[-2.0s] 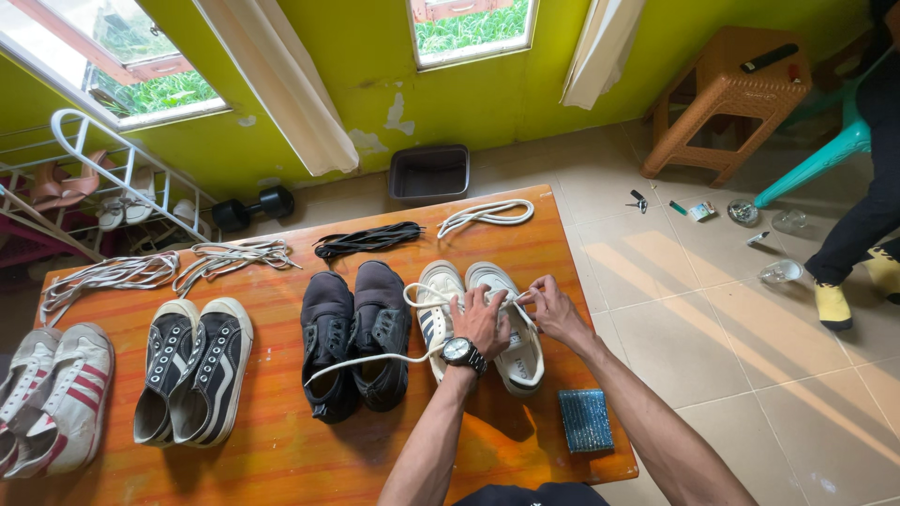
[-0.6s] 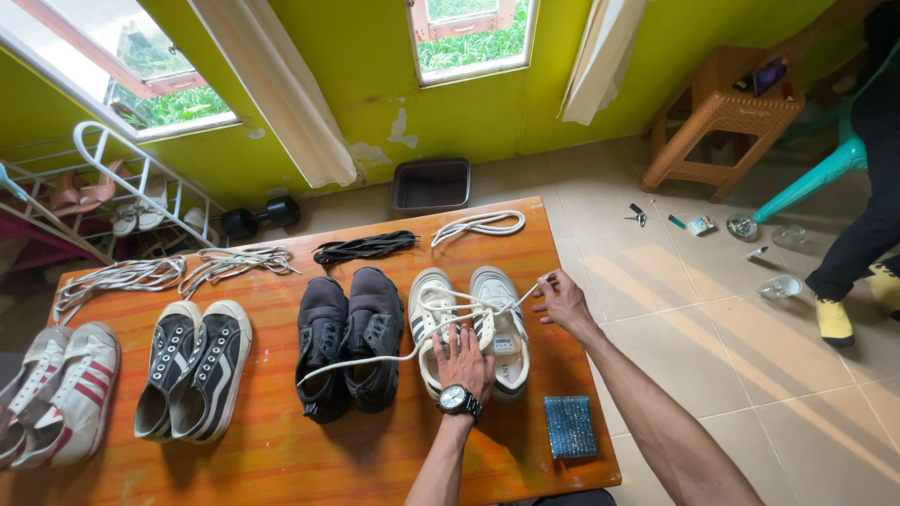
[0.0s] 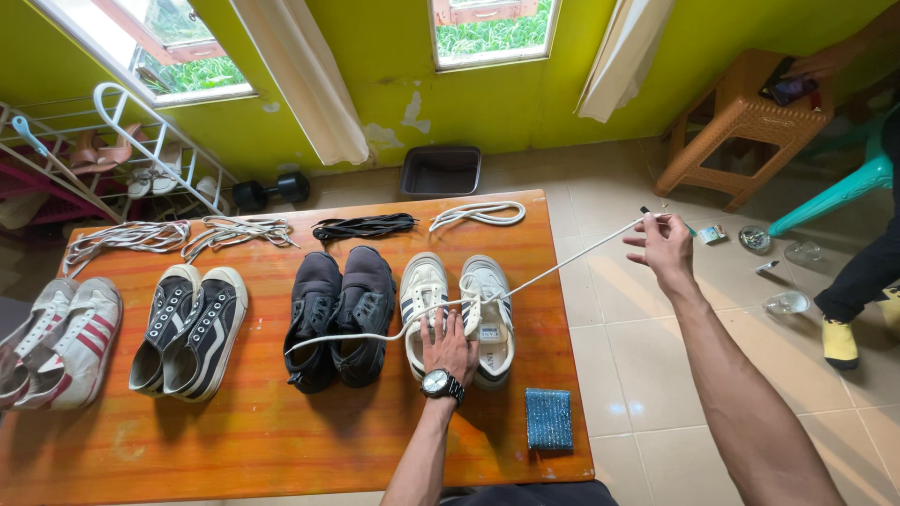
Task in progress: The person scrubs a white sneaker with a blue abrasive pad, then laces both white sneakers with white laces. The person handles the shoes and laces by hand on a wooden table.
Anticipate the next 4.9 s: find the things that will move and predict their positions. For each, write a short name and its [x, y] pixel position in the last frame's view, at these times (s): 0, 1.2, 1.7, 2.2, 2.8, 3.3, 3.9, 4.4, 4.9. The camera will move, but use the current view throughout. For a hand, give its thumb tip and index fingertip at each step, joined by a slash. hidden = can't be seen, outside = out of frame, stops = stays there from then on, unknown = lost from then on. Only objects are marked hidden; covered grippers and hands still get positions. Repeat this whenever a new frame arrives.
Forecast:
left hand: [476, 339]/[457, 313] [475, 347]/[457, 317] [474, 345]/[455, 317] [475, 348]/[457, 319] [463, 309]/[457, 293] [452, 301]/[448, 300] [462, 310]/[449, 295] [482, 327]/[471, 308] [468, 311]/[468, 311]
right hand: [649, 216]/[647, 221] [533, 269]/[534, 278] [580, 246]/[570, 252] [606, 250]/[597, 251] [593, 269]/[594, 263] [632, 253]/[612, 253] [666, 220]/[641, 219] [678, 168]/[658, 170] [493, 305]/[488, 300]

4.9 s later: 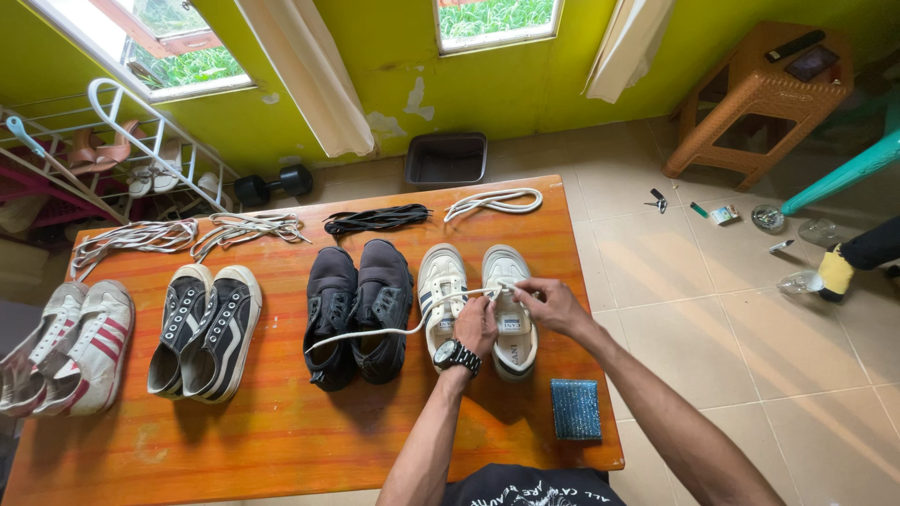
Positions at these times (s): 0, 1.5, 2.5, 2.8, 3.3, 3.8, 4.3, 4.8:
white shoelace: [499, 291] [497, 298] [473, 300] [452, 305] [438, 318] [442, 311] [469, 300] [466, 296]
left hand: [492, 302]/[491, 302] [486, 304]/[491, 291] [442, 305]/[442, 305] [393, 325]/[392, 325] [301, 380]/[300, 379] [313, 357]/[305, 344] [450, 301]/[455, 285] [439, 288]/[436, 283]

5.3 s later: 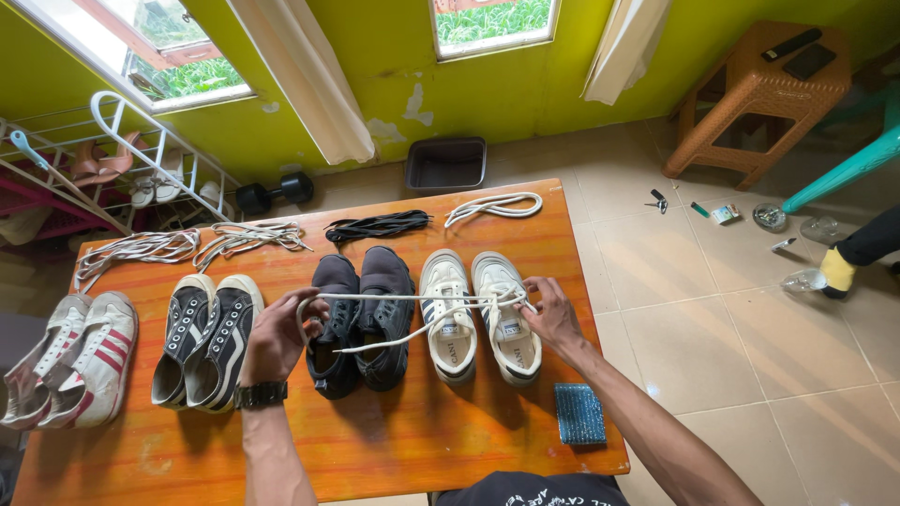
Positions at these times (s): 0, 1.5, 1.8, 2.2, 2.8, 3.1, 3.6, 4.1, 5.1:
white shoelace: [443, 301] [491, 303] [494, 295] [496, 296] [496, 293] [496, 292] [501, 299] stops
left hand: [288, 301]/[314, 290] [488, 293]/[492, 284] [510, 301]/[512, 297] [512, 303]/[513, 300] [516, 303]/[514, 303] [515, 303]/[515, 302] [500, 332]/[490, 289] [492, 332]/[475, 287] [495, 326]/[470, 287]
right hand: [516, 307]/[526, 286] [523, 307]/[524, 298] [525, 303]/[523, 296] [525, 305]/[525, 297] [525, 309]/[522, 294] [527, 299]/[521, 294] [530, 293]/[531, 294] [575, 268]/[574, 269] [750, 214]/[745, 218]

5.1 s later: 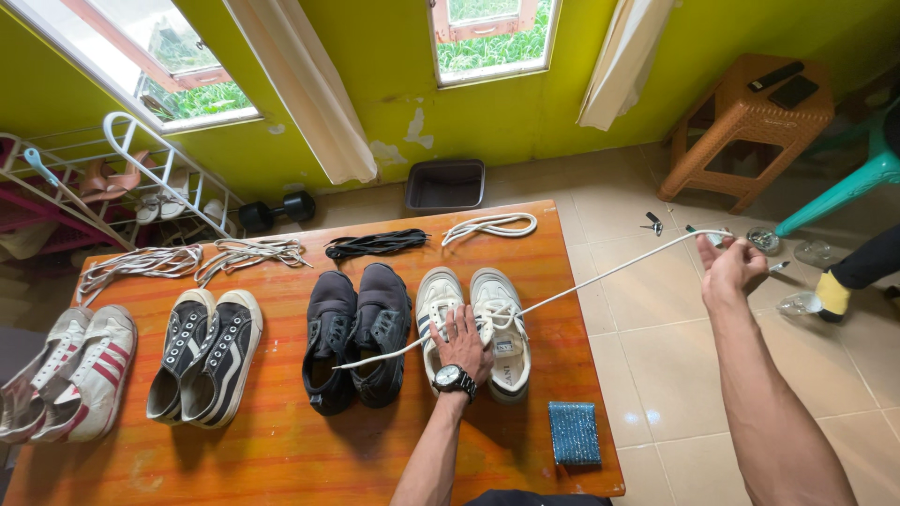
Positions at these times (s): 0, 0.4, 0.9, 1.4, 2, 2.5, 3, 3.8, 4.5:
left hand: [490, 345]/[466, 305] [486, 325]/[473, 323] [473, 325]/[470, 324] [455, 318]/[452, 313] [491, 334]/[486, 323] [491, 327]/[489, 325] [481, 326]/[484, 318] [483, 325]/[483, 315] [475, 326]/[476, 320]
right hand: [742, 237]/[737, 240] [566, 306]/[585, 299] [518, 306]/[516, 314] [532, 298]/[530, 304] [623, 229]/[609, 227] [681, 180]/[662, 177] [511, 309]/[507, 302] [493, 318]/[498, 312] [502, 324]/[500, 313]

